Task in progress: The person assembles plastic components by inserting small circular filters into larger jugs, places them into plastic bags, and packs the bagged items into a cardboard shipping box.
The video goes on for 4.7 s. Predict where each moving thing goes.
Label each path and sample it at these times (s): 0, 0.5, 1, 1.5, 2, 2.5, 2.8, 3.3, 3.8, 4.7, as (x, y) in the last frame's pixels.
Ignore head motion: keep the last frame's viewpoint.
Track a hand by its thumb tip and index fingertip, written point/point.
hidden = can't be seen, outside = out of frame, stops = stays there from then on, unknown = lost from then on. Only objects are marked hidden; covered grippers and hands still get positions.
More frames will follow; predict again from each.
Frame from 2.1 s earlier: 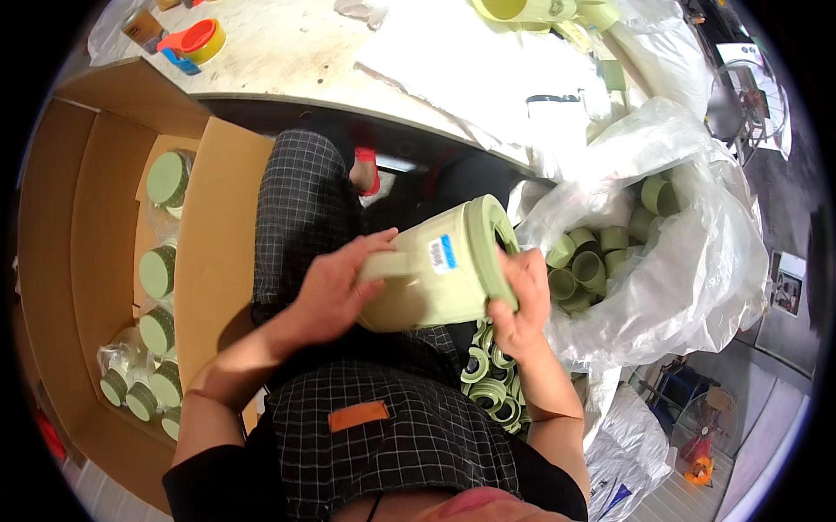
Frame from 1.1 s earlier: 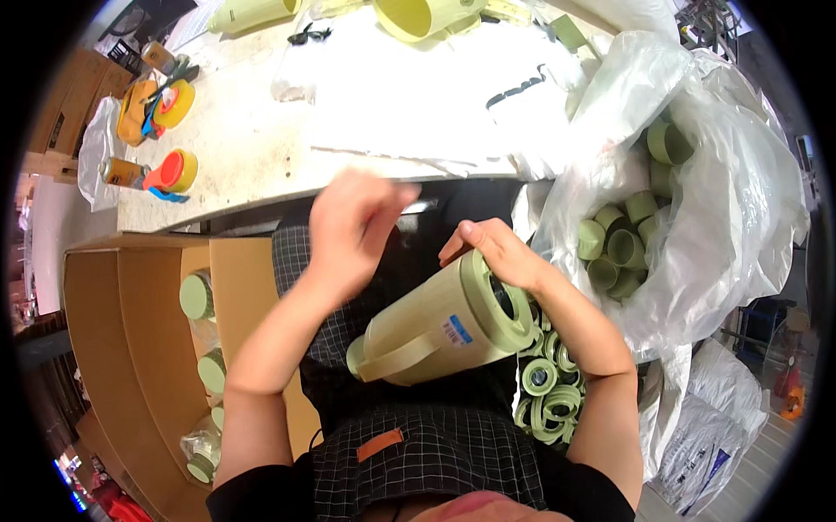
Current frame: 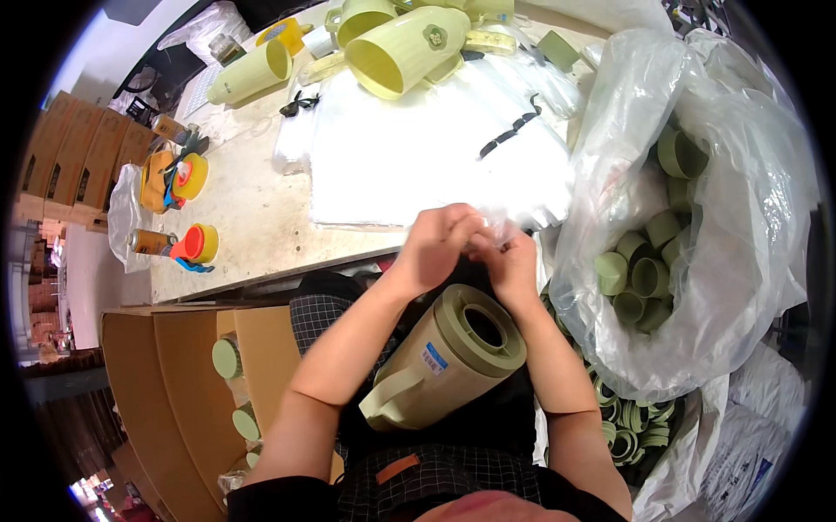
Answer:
pale green jug with handle: (431, 365) (431, 365) (360, 361) (234, 472) (228, 484) stops
pale green jug with handle: (405, 50) (405, 50) (405, 50) (405, 50) (405, 50) (415, 39) (348, 116) (337, 214) (357, 326) (435, 355)
green ring-shaped jug base: (481, 329) (481, 329) (341, 310) hidden hidden hidden hidden hidden hidden hidden
green cup-shaped cap: (681, 153) (681, 153) (681, 153) (681, 153) (681, 153) (681, 153) (656, 205) (507, 349) (475, 336) (409, 427)
clear plastic bag: (486, 222) (473, 260) (353, 338) (254, 450) hidden hidden hidden hidden hidden hidden
left hand: (470, 211)/(477, 227) (418, 265)/(414, 257) (350, 426)/(317, 410) (256, 484)/(269, 486) (226, 445)/(213, 444) (405, 55)/(381, 53) (326, 177)/(318, 163) (288, 247)/(291, 233) (245, 333)/(255, 311) (373, 366)/(377, 340)
right hand: (476, 235)/(478, 234) (549, 253)/(547, 251) (405, 428)/(391, 392) (343, 452)/(306, 427) (404, 333)/(391, 307) (651, 189)/(664, 167) (639, 224)/(666, 209) (507, 343)/(534, 302) (488, 310)/(479, 275) (544, 394)/(555, 381)

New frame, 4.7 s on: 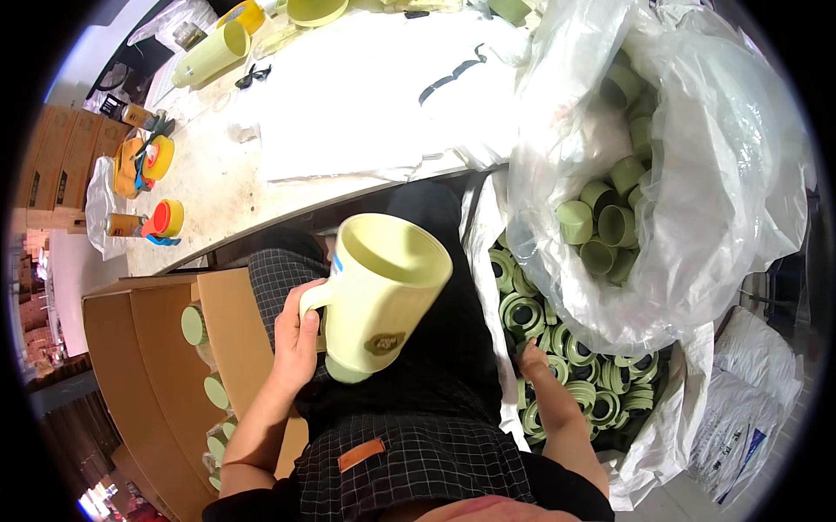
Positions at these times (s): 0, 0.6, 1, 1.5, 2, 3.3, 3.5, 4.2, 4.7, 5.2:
pale green jug with handle: (379, 298) (358, 338) (372, 331) (383, 324) (386, 304) (372, 295) (324, 293) (230, 419) hidden hidden
green ring-shaped jug base: hidden (417, 295) (423, 273) (441, 279) (439, 277) (396, 264) (308, 254) hidden hidden hidden
green cup-shaped cap: (347, 369) (314, 380) (297, 386) hidden hidden hidden (277, 388) (213, 419) hidden hidden
green cup-shaped cap: (509, 9) (509, 9) (509, 9) (509, 9) (509, 9) (509, 9) (509, 9) (509, 9) outside outside
clear plastic bag: hidden hidden hidden hidden (352, 123) (377, 257) (305, 265) (228, 418) hidden hidden
left hand: (316, 311)/(323, 286) (326, 336)/(338, 310) (385, 378)/(374, 335) (341, 327)/(350, 306) (380, 110)/(373, 114) (332, 338)/(295, 290) (309, 365)/(267, 352) (241, 427)/(251, 424) (261, 121)/(242, 81) outside
right hand: (520, 353)/(530, 340) (417, 369)/(402, 305) (408, 300)/(419, 257) (428, 297)/(432, 251) (424, 228)/(409, 208) (420, 320)/(417, 298) (358, 371)/(348, 342) (339, 239)/(326, 214) (502, 11)/outside outside

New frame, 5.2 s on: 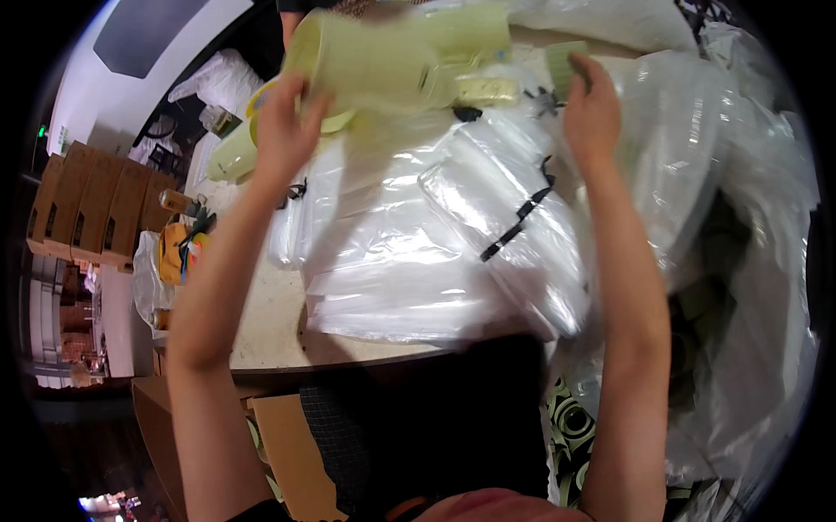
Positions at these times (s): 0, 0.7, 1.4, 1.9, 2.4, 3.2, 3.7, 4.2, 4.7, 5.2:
pale green jug with handle: (370, 63) (283, 312) (356, 459) (429, 503) (415, 461) (438, 486) (431, 497) (430, 500) (427, 479) (425, 473)
green ring-shaped jug base: hidden hidden hidden hidden hidden (532, 434) (478, 472) (498, 483) (473, 458) (471, 454)
green cup-shaped cap: (567, 68) (491, 463) (479, 451) hidden hidden outside outside outside hidden hidden
clear plastic bag: hidden hidden hidden hidden hidden hidden hidden hidden (376, 270) (389, 252)
left hand: (322, 98)/(313, 93) (263, 336)/(271, 315) (300, 497)/(302, 477) (337, 449)/(378, 430) (358, 482)/(362, 456) (386, 496)/(394, 470) (411, 515)/(403, 490) (375, 451)/(390, 439) (389, 302)/(383, 301) (416, 246)/(416, 254)
right hand: (564, 82)/(582, 55) (487, 465)/(509, 437) (504, 448)/(482, 394) (546, 457)/(551, 449) (582, 413)/(594, 408) (522, 484)/(534, 454) (459, 518)/(456, 487) (455, 458)/(444, 433) (423, 422)/(417, 414) (409, 397)/(404, 382)

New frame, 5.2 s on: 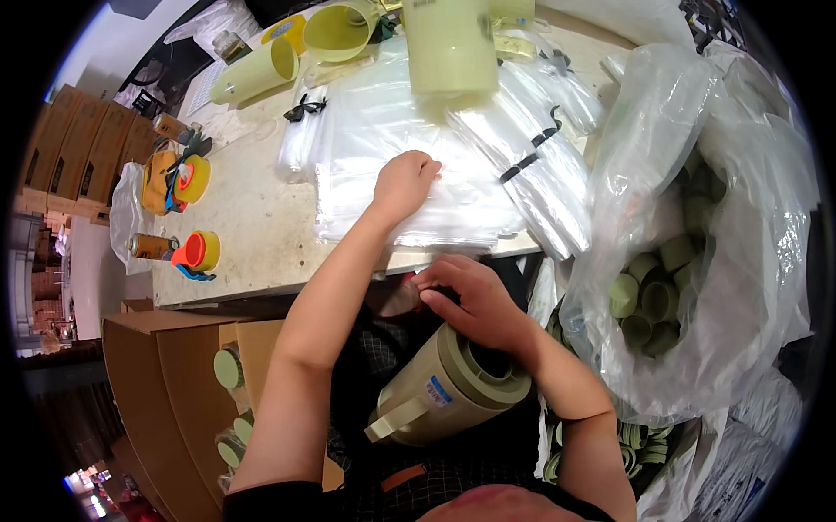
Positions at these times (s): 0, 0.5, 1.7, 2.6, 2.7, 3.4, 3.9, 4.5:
pale green jug with handle: (438, 389) (433, 389) (374, 374) (231, 414) (227, 419) stops
pale green jug with handle: (255, 72) (255, 72) (255, 72) (255, 72) (255, 72) (261, 90) (232, 208) (302, 257)
green ring-shaped jug base: (486, 364) (479, 352) (359, 312) hidden hidden hidden hidden hidden
clear plastic bag: (405, 170) (455, 211) (363, 346) (235, 408) (231, 414) hidden hidden hidden
left hand: (434, 164)/(430, 174) (464, 253)/(467, 253) (362, 434)/(332, 421) (235, 431)/(218, 426) (231, 428)/(214, 422) (268, 125)/(273, 112) (274, 241)/(257, 231) (230, 311)/(235, 285)
right hand: (428, 296)/(423, 281) (456, 259)/(459, 244) (418, 436)/(414, 400) (420, 351)/(409, 327) (426, 331)/(418, 305) (608, 311)/(617, 294) (612, 297)/(628, 271) (547, 360)/(566, 325)

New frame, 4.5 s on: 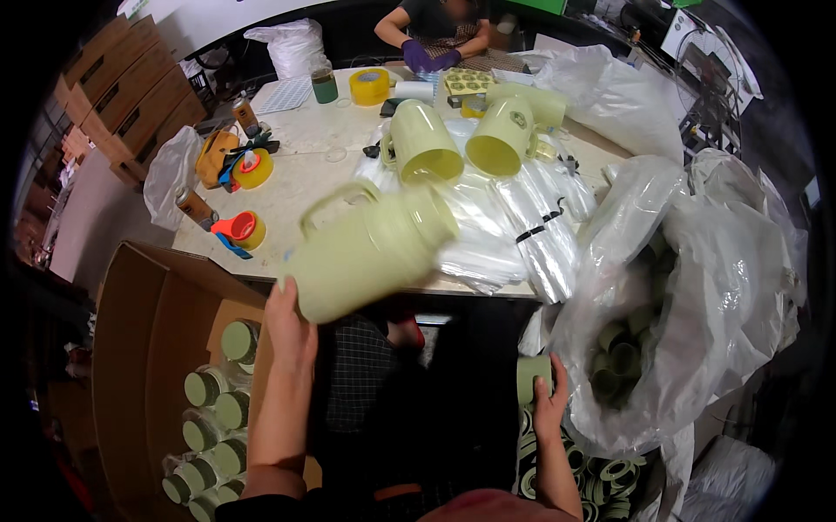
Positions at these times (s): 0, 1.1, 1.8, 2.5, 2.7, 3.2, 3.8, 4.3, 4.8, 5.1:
pale green jug with handle: (368, 254) (436, 363) (458, 397) (437, 407) (451, 401) (452, 389) (453, 377) (453, 377) (398, 372) (184, 349)
green ring-shaped jug base: hidden hidden (514, 357) (479, 386) (491, 381) (494, 361) (497, 339) (497, 339) (402, 326) hidden
green cup-shaped cap: (534, 380) (427, 424) (407, 431) hidden hidden hidden hidden (396, 414) (259, 402) (205, 388)
clear plastic bag: hidden hidden hidden hidden hidden hidden (495, 259) (499, 303) (413, 344) (167, 328)
left hand: (293, 274)/(299, 258) (405, 386)/(394, 350) (416, 393)/(425, 374) (423, 424)/(414, 378) (431, 429)/(425, 386) (507, 358)/(517, 337) (485, 265)/(487, 267) (448, 292)/(450, 277) (364, 434)/(348, 412) (206, 393)/(210, 388)
right hand: (537, 378)/(552, 356) (507, 422)/(526, 423) (515, 401)/(527, 356) (490, 405)/(491, 368) (490, 398)/(493, 360) (501, 356)/(498, 327) (490, 282)/(497, 284) (545, 308)/(547, 305) (407, 442)/(402, 405) (279, 454)/(239, 396)

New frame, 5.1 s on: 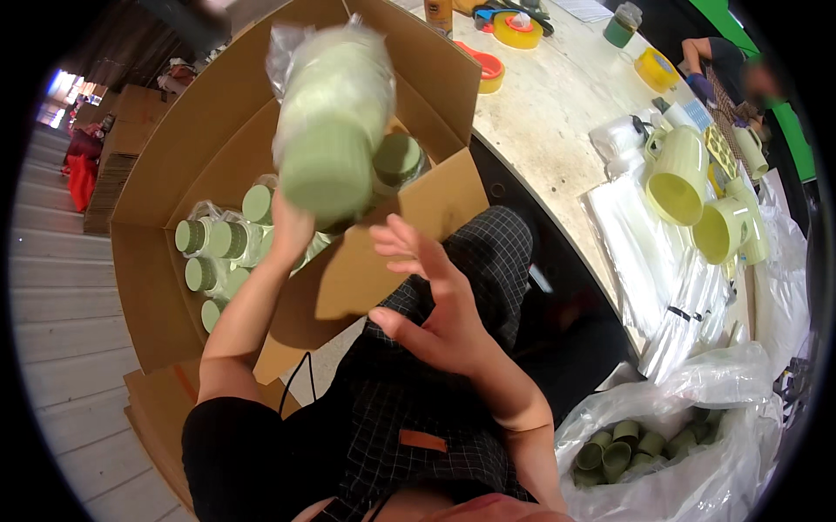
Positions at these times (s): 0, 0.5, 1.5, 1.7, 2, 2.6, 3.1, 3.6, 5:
pale green jug with handle: (333, 117) (345, 136) hidden hidden hidden hidden hidden hidden (421, 146)
pale green jug with handle: (678, 176) (678, 176) (499, 357) (519, 318) (516, 323) (533, 329) (509, 275) (517, 275) (533, 378)
green ring-shaped jug base: hidden hidden hidden hidden hidden hidden (460, 463) (539, 436) (600, 395)
green cup-shaped cap: (327, 170) (343, 129) hidden hidden hidden hidden hidden hidden (420, 140)
green cup-shaped cap: hidden hidden (615, 446) (615, 434) (584, 397) (521, 427) (462, 360) (462, 345) hidden
clear plastic bag: (333, 85) (351, 140) hidden hidden hidden hidden hidden hidden hidden
left hand: (321, 174)/(327, 172) (330, 178)/(327, 172) (484, 313)/(495, 307) (498, 278)/(506, 277) (498, 279)/(505, 282) (565, 355)/(595, 322) (514, 284)/(517, 245) (538, 275)/(540, 254) (508, 387)/(539, 353)
right hand: (384, 312)/(406, 222) (654, 219)/(648, 215) (596, 429)/(614, 436) (608, 431)/(623, 442) (609, 414)/(610, 380) (527, 433)/(536, 429) (464, 460)/(470, 469) (547, 447)/(548, 439) (580, 407)/(604, 385)

